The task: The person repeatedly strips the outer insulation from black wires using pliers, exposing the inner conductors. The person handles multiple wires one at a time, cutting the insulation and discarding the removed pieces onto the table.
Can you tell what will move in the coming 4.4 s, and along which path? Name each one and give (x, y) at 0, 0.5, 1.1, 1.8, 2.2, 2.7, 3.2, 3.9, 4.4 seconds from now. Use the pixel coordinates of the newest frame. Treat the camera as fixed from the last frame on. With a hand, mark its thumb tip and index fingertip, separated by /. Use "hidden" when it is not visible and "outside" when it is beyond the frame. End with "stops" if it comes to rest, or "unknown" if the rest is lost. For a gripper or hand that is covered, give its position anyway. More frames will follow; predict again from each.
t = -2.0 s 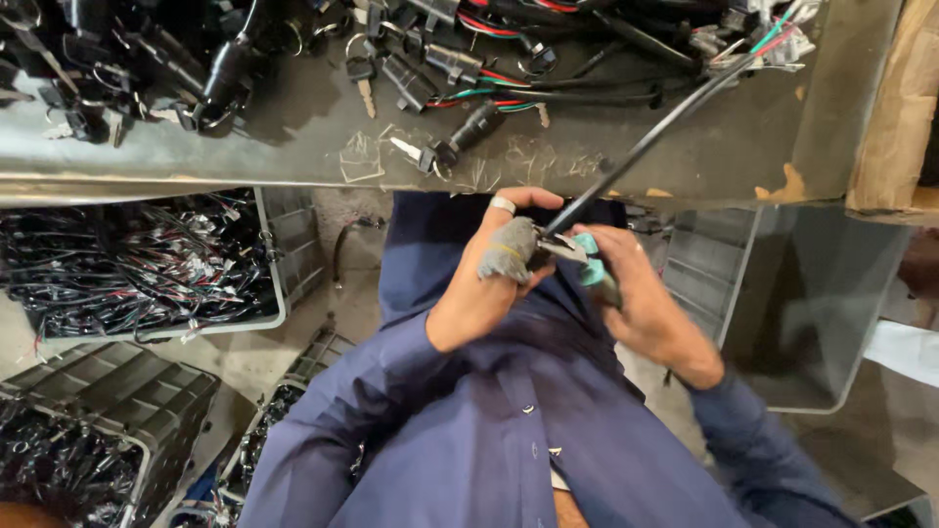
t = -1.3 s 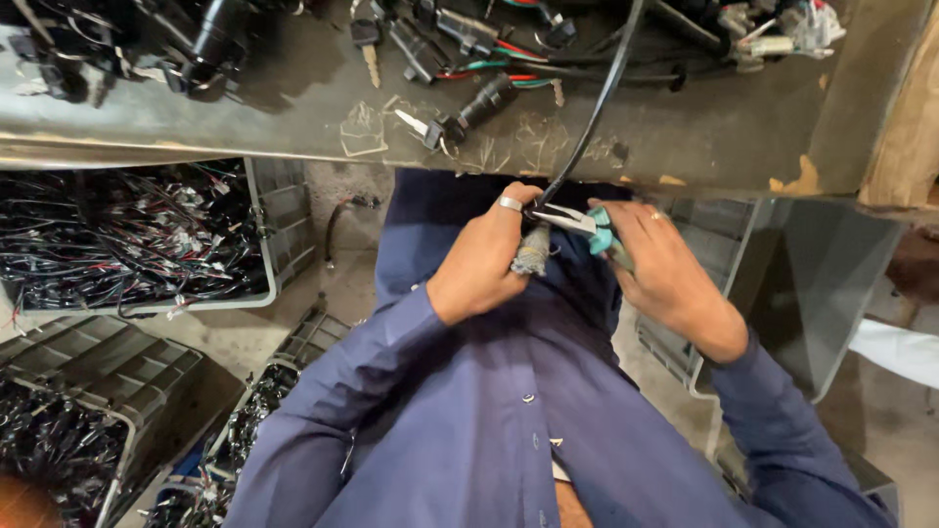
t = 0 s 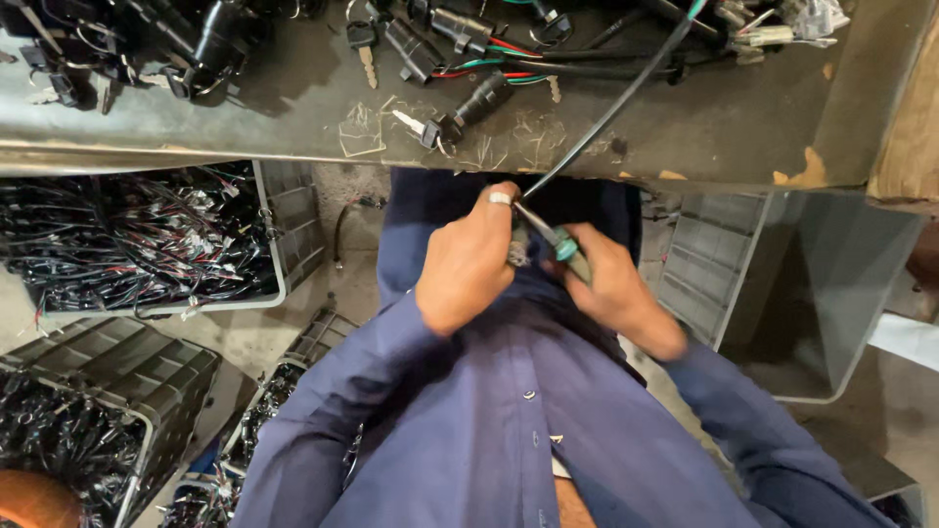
teal-handled needle-nose pliers: (562, 245) (618, 248) (674, 110) (685, 89) stops
black ignition switch with cable: (581, 147) (412, 245) hidden hidden hidden hidden hidden hidden hidden
black ignition switch with cable: hidden hidden hidden (702, 219) (757, 212) (699, 169) (687, 201) (643, 144) (674, 210)
left hand: (505, 235)/(513, 188) (442, 247)/(417, 175) outside (595, 265)/(619, 229) (600, 276)/(614, 248) (584, 245)/(587, 176) (569, 246)/(585, 199) (543, 209)/(546, 176) (598, 244)/(599, 209)
right hand: (559, 271)/(559, 237) (614, 245)/(608, 208) (690, 160)/(699, 119) outside/(920, 151) outside/(884, 127) (639, 212)/(638, 195) (596, 230)/(612, 201) (567, 247)/(565, 201) (582, 255)/(575, 227)

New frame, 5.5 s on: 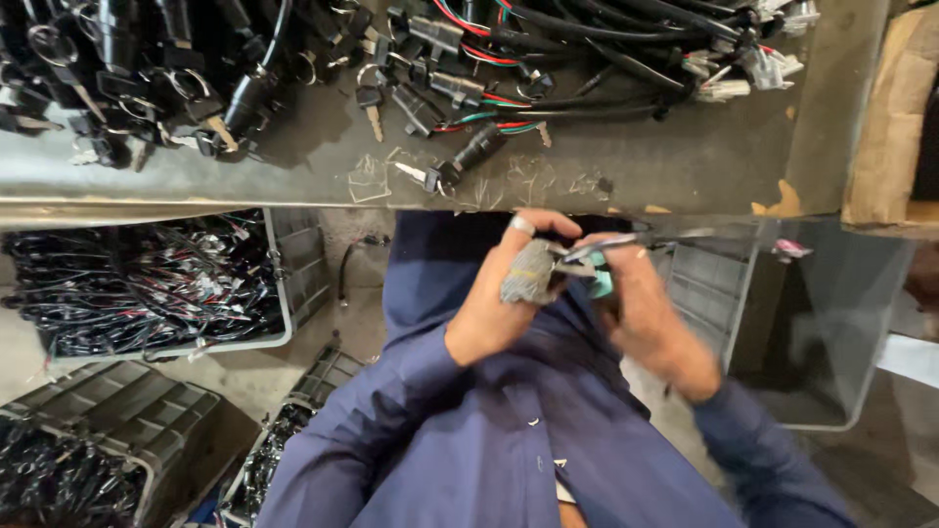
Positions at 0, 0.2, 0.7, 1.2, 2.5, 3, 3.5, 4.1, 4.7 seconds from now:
teal-handled needle-nose pliers: (596, 274) (598, 268) (583, 260) (586, 268) (581, 280) (603, 169) (604, 162) (606, 148) (606, 148)
black ignition switch with cable: (631, 241) (632, 260) (574, 187) (587, 195) (639, 217) hidden hidden hidden hidden
black ignition switch with cable: hidden hidden hidden hidden hidden hidden (601, 172) (679, 255) (683, 211)
left hand: (564, 270)/(567, 225) (559, 290)/(560, 244) (535, 267)/(530, 238) (523, 278)/(522, 239) (543, 320)/(542, 252) (344, 12)/outside (551, 263)/(568, 244) (570, 312)/(581, 285) (541, 275)/(537, 230)
right hand: (606, 299)/(588, 253) (598, 271)/(589, 243) (607, 282)/(587, 240) (595, 283)/(586, 256) (568, 276)/(560, 260) (619, 202)/(622, 157) (732, 37)/(605, 61) (762, 221)/(708, 223) (625, 244)/(632, 211)

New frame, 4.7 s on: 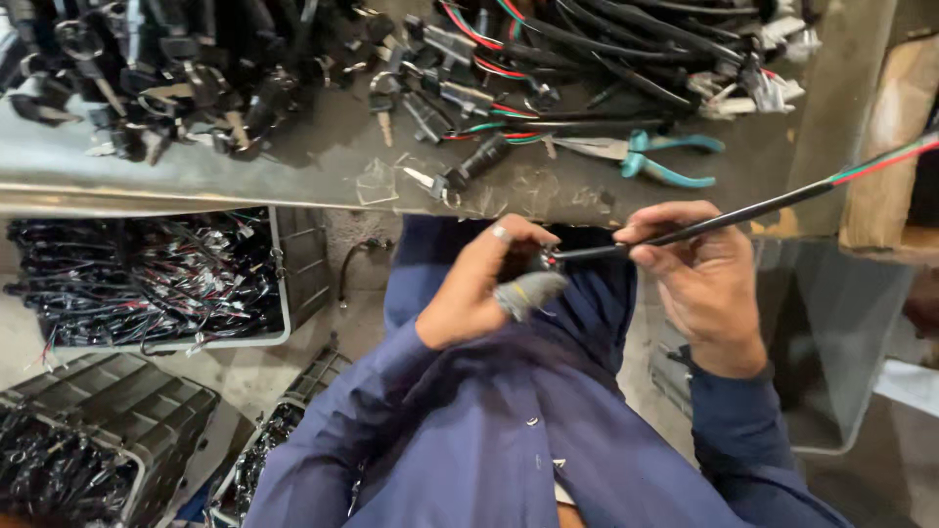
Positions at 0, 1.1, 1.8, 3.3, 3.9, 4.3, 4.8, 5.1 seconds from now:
teal-handled needle-nose pliers: (635, 153) (635, 153) (635, 153) (596, 293) (592, 268) (590, 270) (580, 266) (570, 274)
black ignition switch with cable: (697, 229) (603, 171) (639, 207) (662, 278) (570, 184) stops
left hand: (553, 285)/(552, 240) (535, 255)/(538, 233) (575, 283)/(574, 244) (560, 304)/(567, 266) (551, 283)/(545, 262) (548, 287)/(537, 259) (520, 286)/(511, 253) (501, 282)/(500, 240)
right hand: (637, 258)/(646, 227) (566, 284)/(569, 239) (576, 292)/(570, 269) (597, 292)/(586, 265) (614, 298)/(597, 256) (615, 292)/(590, 253) (598, 282)/(585, 251) (581, 290)/(578, 262)

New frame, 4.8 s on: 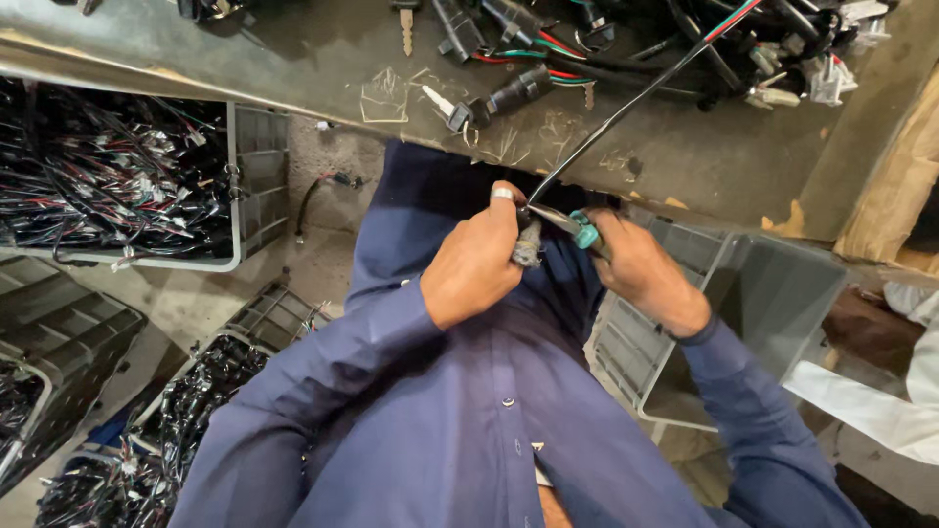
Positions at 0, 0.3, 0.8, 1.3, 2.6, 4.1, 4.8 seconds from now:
teal-handled needle-nose pliers: (582, 230) (574, 237) (558, 248) (560, 239) (665, 120) stops
black ignition switch with cable: hidden hidden hidden hidden hidden (703, 190) (674, 219)
left hand: (517, 243)/(513, 206) (498, 236)/(505, 188) (533, 244)/(535, 203) (549, 262)/(559, 213) outside (576, 230)/(593, 178) (530, 277)/(595, 217)
right hand: (592, 250)/(585, 215) (577, 256)/(580, 226) (548, 247)/(553, 226) (543, 244)/(530, 222) (708, 174)/(718, 146) (620, 224)/(622, 198) (581, 246)/(585, 242)

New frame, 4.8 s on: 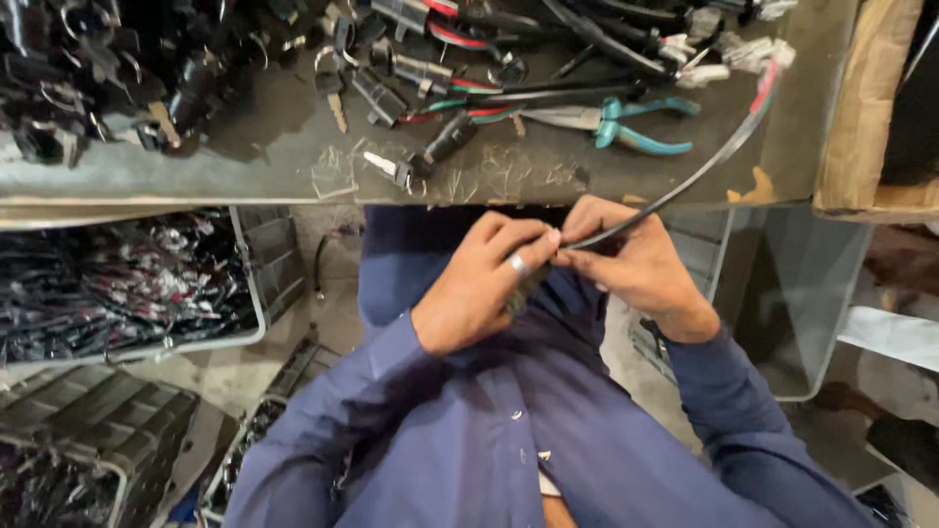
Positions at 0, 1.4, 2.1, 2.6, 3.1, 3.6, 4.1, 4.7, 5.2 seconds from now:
teal-handled needle-nose pliers: (609, 122) (613, 133) (581, 259) (567, 251) (554, 252) (538, 256) (563, 284) (589, 278) (597, 134)
black ignition switch with cable: (640, 216) (578, 138) (595, 187) (534, 157) (533, 154) (532, 151) (580, 200) (379, 245) hidden
left hand: (514, 296)/(558, 230) (536, 221)/(525, 200) (536, 276)/(542, 226) (505, 264)/(499, 225) (491, 265)/(486, 227) (470, 259)/(469, 215) (524, 308)/(547, 265) (390, 252)/(382, 190) outside
right hand: (553, 259)/(558, 254) (622, 175)/(667, 139) (586, 275)/(573, 235) (580, 278)/(563, 228) (562, 266)/(553, 237) (539, 286)/(538, 246) (545, 278)/(536, 256) (566, 281)/(572, 247) (622, 179)/(630, 129)

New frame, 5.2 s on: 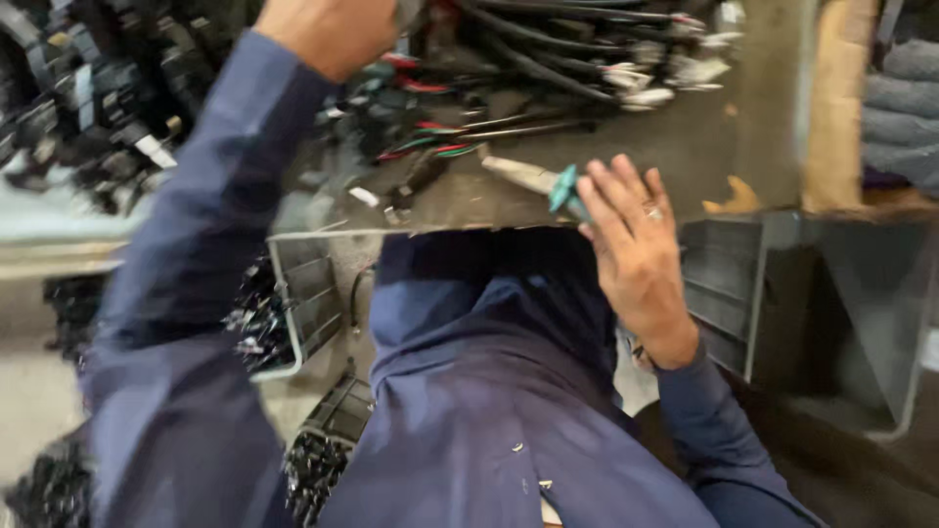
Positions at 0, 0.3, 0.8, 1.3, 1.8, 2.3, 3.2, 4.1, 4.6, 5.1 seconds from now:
teal-handled needle-nose pliers: (563, 191) (588, 181) (585, 172) stops
black ignition switch with cable: hidden hidden (631, 279) (618, 290) (608, 260) (615, 254) (607, 243) (548, 197) (575, 235) (599, 278)
left hand: (390, 22)/(382, 15) (325, 39)/(315, 8) (528, 340)/(542, 325) (538, 348)/(548, 318) (521, 332)/(532, 316) (509, 307)/(514, 265) (491, 329)/(520, 267) (496, 280)/(483, 247) (533, 312)/(516, 271) (554, 329)/(541, 285)
right hand: (590, 228)/(585, 185) (596, 214)/(594, 182) (829, 126)/(748, 112) (774, 244)/(705, 281) (560, 282)/(552, 281) (556, 290)/(551, 271) (540, 293)/(546, 286) (511, 317)/(506, 272) (530, 318)/(523, 287) (532, 338)/(530, 313)

